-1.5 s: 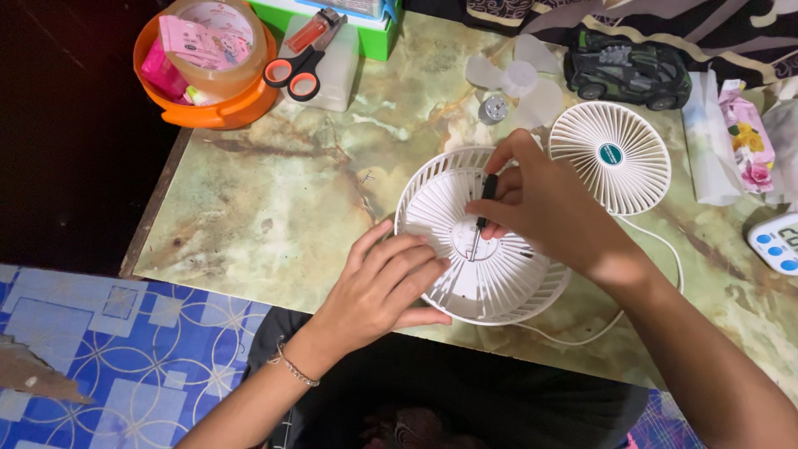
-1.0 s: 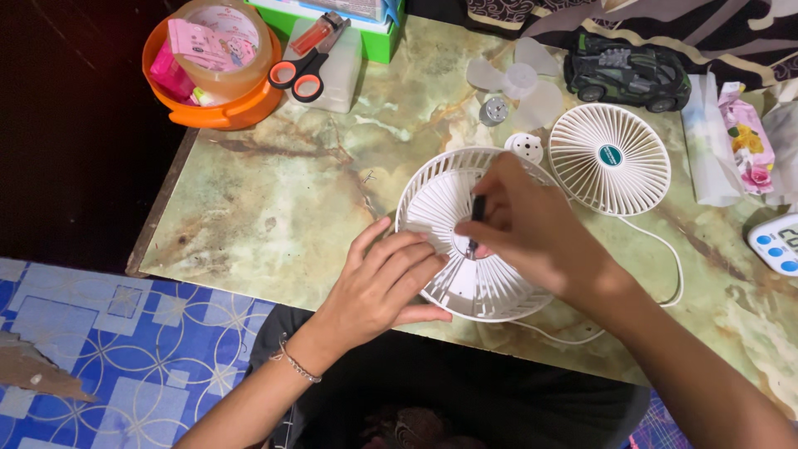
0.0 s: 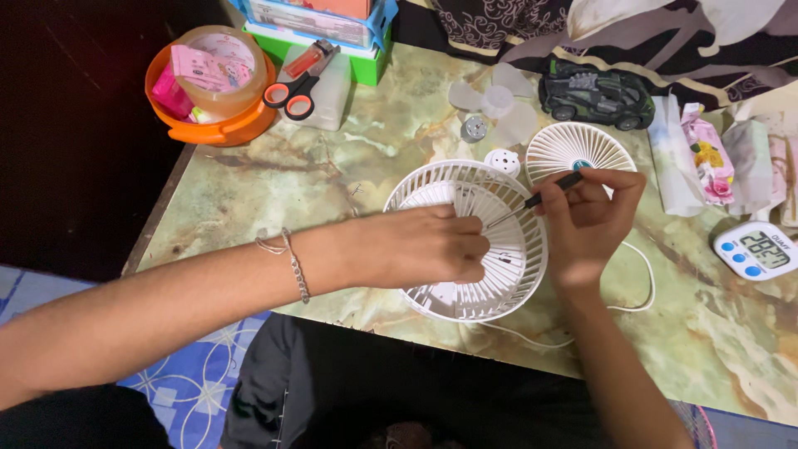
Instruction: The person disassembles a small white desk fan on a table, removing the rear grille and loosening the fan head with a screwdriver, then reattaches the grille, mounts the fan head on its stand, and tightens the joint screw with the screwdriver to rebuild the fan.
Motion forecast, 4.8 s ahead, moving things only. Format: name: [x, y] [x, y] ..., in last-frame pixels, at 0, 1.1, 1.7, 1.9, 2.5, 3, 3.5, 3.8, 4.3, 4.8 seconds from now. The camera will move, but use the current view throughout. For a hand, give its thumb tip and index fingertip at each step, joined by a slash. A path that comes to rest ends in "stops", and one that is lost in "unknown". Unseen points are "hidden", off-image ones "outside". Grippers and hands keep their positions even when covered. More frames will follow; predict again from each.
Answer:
white desk fan: [466, 242] [466, 242] [466, 242] [466, 242] [466, 242] [460, 247] [463, 249] [465, 250] [469, 252] [451, 266]
black-handled screwdriver: [534, 201] [534, 202] [534, 203] [536, 202] [577, 197] [610, 179] [543, 169] [539, 174] [534, 181] [527, 189]
left hand: [448, 280]/[447, 271] [438, 140]/[441, 109] [448, 144]/[443, 108] [445, 144]/[437, 109] [447, 180]/[465, 144] [434, 180]/[449, 169] [436, 176]/[455, 162] [440, 170]/[459, 155] [440, 167]/[466, 143] [413, 226]/[419, 122]
right hand: [549, 184]/[588, 181] [549, 188]/[587, 174] [549, 190]/[582, 175] [551, 190]/[586, 174] [596, 184]/[622, 169] [643, 172]/[658, 153] [542, 177]/[542, 160] [501, 213]/[503, 182] [505, 208]/[495, 187] [509, 202]/[504, 187]

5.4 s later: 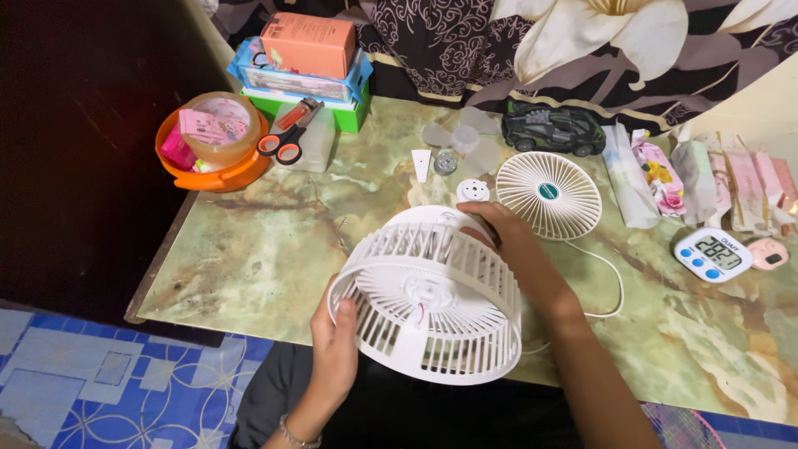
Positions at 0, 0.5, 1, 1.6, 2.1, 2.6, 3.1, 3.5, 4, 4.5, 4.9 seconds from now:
white desk fan: [428, 296] [418, 217] [412, 206] [428, 198] [422, 206] [429, 211] [443, 202] [447, 197] [470, 208] [480, 223] [475, 224]
black-handled screwdriver: [483, 226] hidden hidden hidden [525, 220] [582, 259] [605, 285] [652, 306] [591, 210] [603, 210] [584, 199]
round white fan grille with teal badge: [549, 192] [549, 192] [549, 192] [549, 192] [549, 192] [549, 192] [549, 192] [572, 213] [570, 223] stops
white power cable: [595, 316] [595, 316] [595, 316] [595, 316] [595, 316] [554, 335] [556, 340] [563, 344] [540, 361] stops
left hand: [350, 297]/[361, 273] [329, 169]/[371, 168] [302, 188]/[355, 151] [451, 275]/[450, 252] [431, 270]/[438, 247] [438, 272]/[461, 257] [448, 253]/[465, 253] [450, 253]/[438, 244] [456, 271]/[448, 244] [445, 275]/[448, 250] [444, 273]/[454, 252]
right hand: [466, 235]/[461, 208] [472, 255]/[463, 231] [470, 258]/[467, 237] [466, 254]/[461, 229] [504, 219]/[496, 210] [565, 263]/[578, 250] [596, 288]/[601, 281] [640, 313]/[647, 309] [548, 216]/[569, 169] [548, 209]/[576, 202] [519, 202]/[561, 185]

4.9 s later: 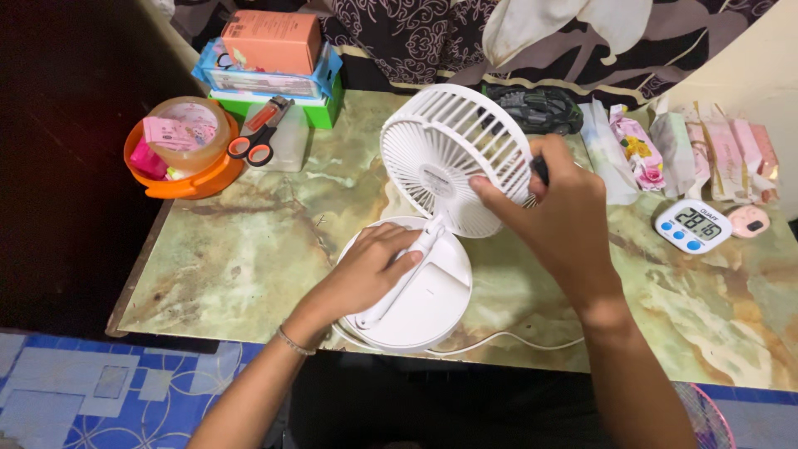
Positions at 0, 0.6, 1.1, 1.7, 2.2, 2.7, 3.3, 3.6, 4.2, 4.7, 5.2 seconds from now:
white desk fan: [443, 206] [410, 218] [433, 196] [439, 196] [442, 193] [454, 194] [447, 195] [447, 194] [448, 195] [442, 194] [441, 191]
black-handled screwdriver: [540, 170] [474, 184] [542, 148] [589, 207] [495, 251] [467, 253] [448, 250] [447, 249] [442, 243] [444, 239] [444, 235]
left hand: [418, 258]/[428, 236] [410, 260]/[421, 242] [412, 263]/[417, 244] [407, 254]/[414, 244] [405, 249]/[417, 244] [403, 242]/[425, 245] stops
right hand: [476, 180]/[516, 158] [413, 212]/[463, 169] [493, 149]/[506, 145] [578, 192]/[564, 161] [493, 257]/[499, 229] [469, 273]/[506, 266] [458, 277]/[486, 269] [457, 273]/[484, 267] [452, 259]/[481, 269] [451, 250]/[482, 261] [446, 244]/[477, 255]

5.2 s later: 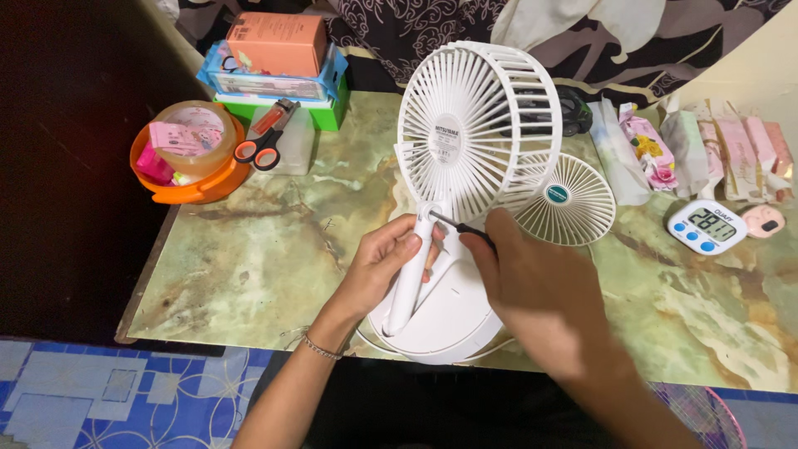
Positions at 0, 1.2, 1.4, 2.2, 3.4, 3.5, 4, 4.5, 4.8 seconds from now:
black-handled screwdriver: [464, 229] [481, 242] [475, 241] [475, 233] [484, 253] [479, 253] [463, 247] [470, 242] [474, 240]
left hand: [420, 237]/[440, 239] [422, 241]/[441, 243] [421, 240]/[441, 245] [432, 246]/[448, 240] [415, 243]/[433, 245] [410, 243]/[429, 244] [413, 245]/[431, 248] [428, 256]/[437, 243] [433, 254]/[443, 244]
right hand: [466, 239]/[498, 250] [487, 263]/[512, 260] [479, 265]/[503, 270] [490, 233]/[498, 261] [499, 262]/[502, 276] [492, 260]/[498, 280] [474, 251]/[479, 269] [478, 242]/[487, 267] [479, 243]/[493, 261]

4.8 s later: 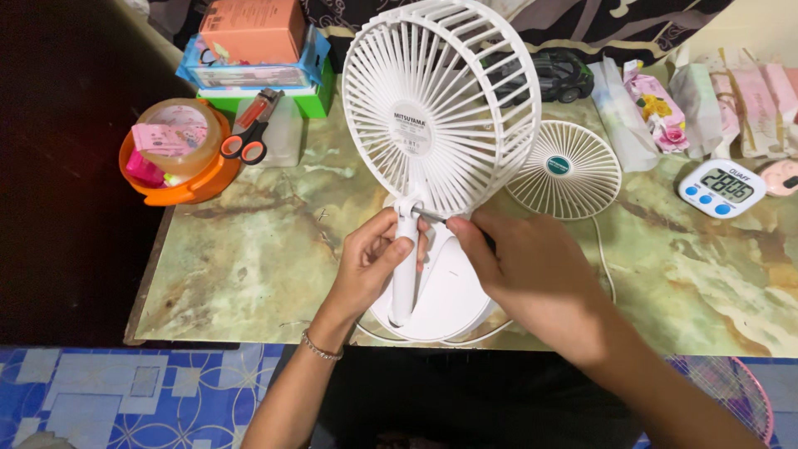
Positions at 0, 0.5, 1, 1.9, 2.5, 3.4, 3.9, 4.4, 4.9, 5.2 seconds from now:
white desk fan: [436, 165] [436, 166] [434, 170] [424, 164] [423, 165] [433, 169] [432, 166] [417, 164] stops
left hand: [410, 240]/[423, 228] [409, 239]/[424, 228] [404, 240]/[421, 230] [388, 236]/[409, 229] [390, 238]/[410, 230] [406, 239]/[420, 228] [397, 237]/[414, 230] [385, 233]/[405, 227] stops
right hand: [451, 227]/[471, 244] [447, 241]/[481, 240] [478, 239]/[476, 240] [468, 243]/[463, 265] [450, 244]/[460, 269] [455, 247]/[480, 241] [464, 248]/[481, 238] [464, 254]/[473, 255] [457, 245]/[466, 266] [455, 246]/[468, 265]

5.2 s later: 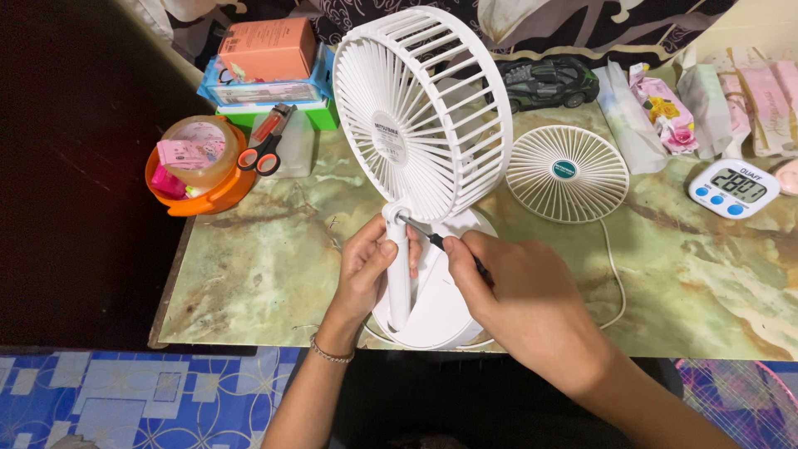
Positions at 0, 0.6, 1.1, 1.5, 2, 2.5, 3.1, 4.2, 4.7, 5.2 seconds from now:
black-handled screwdriver: [438, 241] [434, 231] [438, 221] [434, 223] [452, 223] [446, 223] [434, 225] [438, 217] [437, 218] [450, 227]
right hand: [451, 250]/[465, 268] [443, 240]/[462, 258] [440, 236]/[467, 233] [440, 242]/[456, 232] [462, 237]/[472, 227] [456, 239]/[470, 235] [442, 234]/[452, 236] [443, 226]/[463, 226] [439, 241]/[460, 230] [455, 243]/[475, 231]

